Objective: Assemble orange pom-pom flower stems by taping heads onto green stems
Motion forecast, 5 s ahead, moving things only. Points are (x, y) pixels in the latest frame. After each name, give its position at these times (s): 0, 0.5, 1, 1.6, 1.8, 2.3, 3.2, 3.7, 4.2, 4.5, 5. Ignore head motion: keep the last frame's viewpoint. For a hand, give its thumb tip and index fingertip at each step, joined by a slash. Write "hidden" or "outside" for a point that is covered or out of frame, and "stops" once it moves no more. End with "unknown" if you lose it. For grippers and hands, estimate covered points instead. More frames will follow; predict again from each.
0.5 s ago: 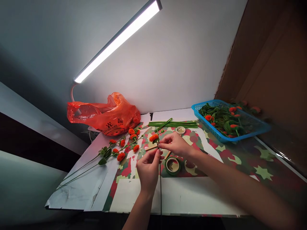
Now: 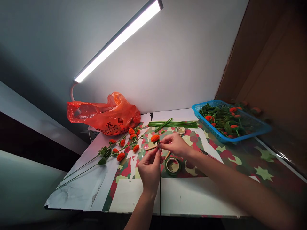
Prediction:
left hand: (161, 151)/(159, 148) (158, 150)/(157, 149) (161, 151)/(161, 151) (160, 152)/(160, 153) (159, 152)/(160, 153) (160, 151)/(162, 155) (161, 151)/(162, 153) (159, 153)/(160, 157) (163, 152)/(164, 153) (162, 153)/(164, 154) (156, 145)/(159, 135)
right hand: (157, 146)/(159, 150) (157, 148)/(157, 149) (160, 149)/(160, 151) (159, 148)/(160, 150) (158, 149)/(159, 152) (160, 148)/(161, 150) (159, 148)/(161, 149) (158, 151)/(160, 153) (160, 147)/(162, 149) (162, 149)/(162, 149) (161, 152)/(160, 152)

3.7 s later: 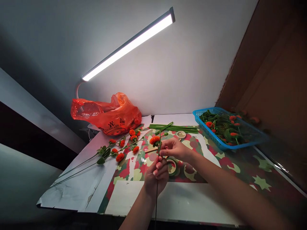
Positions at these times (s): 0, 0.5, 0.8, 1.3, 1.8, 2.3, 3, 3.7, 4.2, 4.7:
green wire stem with orange pom-pom flower and bud: (158, 169) (161, 167) (165, 167) (162, 166) (160, 167) (160, 167) (159, 170) (163, 168) (157, 161) (160, 160)
left hand: (160, 155)/(160, 160) (164, 155)/(164, 156) (163, 155)/(165, 157) (158, 147)/(161, 137) (155, 149)/(157, 138) (153, 149)/(155, 142) (161, 154)/(162, 156) (163, 156)/(164, 158) (164, 144)/(162, 147) (165, 147)/(165, 148)
right hand: (160, 153)/(161, 155) (162, 150)/(163, 151) (164, 152)/(163, 152) (162, 155)/(161, 155) (159, 154)/(158, 156) (158, 156)/(159, 159) (157, 151)/(160, 155) (160, 151)/(163, 155) (166, 141)/(164, 142) (164, 141)/(166, 145)

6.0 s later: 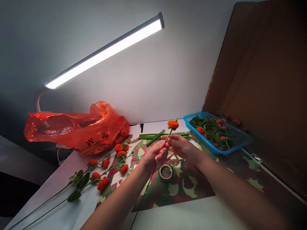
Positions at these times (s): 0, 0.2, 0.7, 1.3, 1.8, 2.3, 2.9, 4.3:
left hand: (166, 142)/(167, 146) (169, 141)/(169, 147) (167, 141)/(167, 148) (168, 142)/(167, 147) (168, 142)/(167, 148) (171, 146)/(171, 149) (166, 144)/(167, 149) (171, 145)/(169, 149)
right hand: (168, 139)/(167, 143) (167, 140)/(167, 142) (168, 140)/(164, 140) (167, 142)/(162, 137) (170, 140)/(163, 140) (167, 140)/(170, 144) (168, 142)/(165, 145) (168, 137)/(170, 140)

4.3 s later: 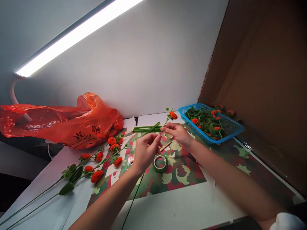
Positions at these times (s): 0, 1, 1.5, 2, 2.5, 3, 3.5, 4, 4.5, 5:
green wire stem with orange pom-pom flower and bud: (152, 153) (160, 153) (166, 150) (165, 147) (164, 143) (164, 147) (166, 150) (165, 152) (165, 157) (168, 150)
orange pom-pom flower head: hidden hidden hidden hidden hidden hidden (82, 68) (149, 132) stops
orange pom-pom flower head: hidden hidden hidden hidden hidden hidden (86, 76) (153, 136) stops
orange pom-pom flower head: hidden hidden hidden hidden hidden hidden (107, 99) (159, 118) stops
orange pom-pom flower head: hidden hidden hidden hidden hidden hidden (107, 105) (125, 115) (139, 123) (139, 123)
left hand: (164, 136)/(162, 140) (165, 138)/(168, 140) (145, 133)/(148, 129) unknown
right hand: (161, 128)/(163, 132) (162, 131)/(163, 134) (164, 132)/(167, 136) (162, 134)/(167, 137) (162, 132)/(167, 136) (162, 133)/(167, 137) (165, 129)/(168, 133) (165, 131)/(167, 135) (164, 132)/(168, 135) (168, 130)/(170, 132)

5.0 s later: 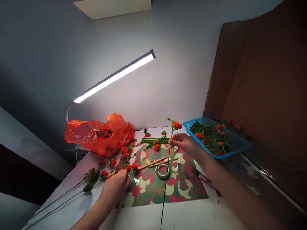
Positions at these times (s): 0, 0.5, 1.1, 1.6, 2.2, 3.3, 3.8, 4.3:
green wire stem with orange pom-pom flower and bud: (168, 160) (167, 159) (164, 161) (164, 162) (164, 163) stops
left hand: (126, 175)/(127, 180) (159, 142)/(158, 144) (166, 139)/(167, 126) (165, 140)/(167, 139) (169, 144)/(167, 144) (163, 142)/(164, 144) (159, 143)/(160, 140) (153, 148)/(154, 149)
right hand: (168, 142)/(171, 144) (166, 142)/(170, 144) (162, 147)/(168, 150) (162, 151)/(166, 153) (160, 151)/(164, 153) (161, 149)/(159, 151) (162, 147)/(162, 149) (161, 148)/(164, 153)

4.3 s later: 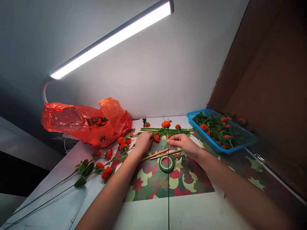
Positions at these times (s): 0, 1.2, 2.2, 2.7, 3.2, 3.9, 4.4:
green wire stem with orange pom-pom flower and bud: (168, 158) (175, 152) (171, 154) (172, 153) (174, 155) (171, 154) (168, 153)
orange pom-pom flower head: (157, 134) (157, 134) (154, 136) (169, 123) (170, 126) (169, 125) (171, 124)
left hand: (153, 139)/(155, 140) (178, 140)/(181, 142) (153, 140)/(155, 142) (173, 134)/(170, 139) (176, 139)/(173, 135) stops
right hand: (166, 141)/(169, 145) (176, 131)/(174, 133) (171, 135)/(172, 137) (171, 135)/(172, 137) (171, 136)/(172, 137) (172, 134)/(171, 136) (173, 134)/(171, 135)

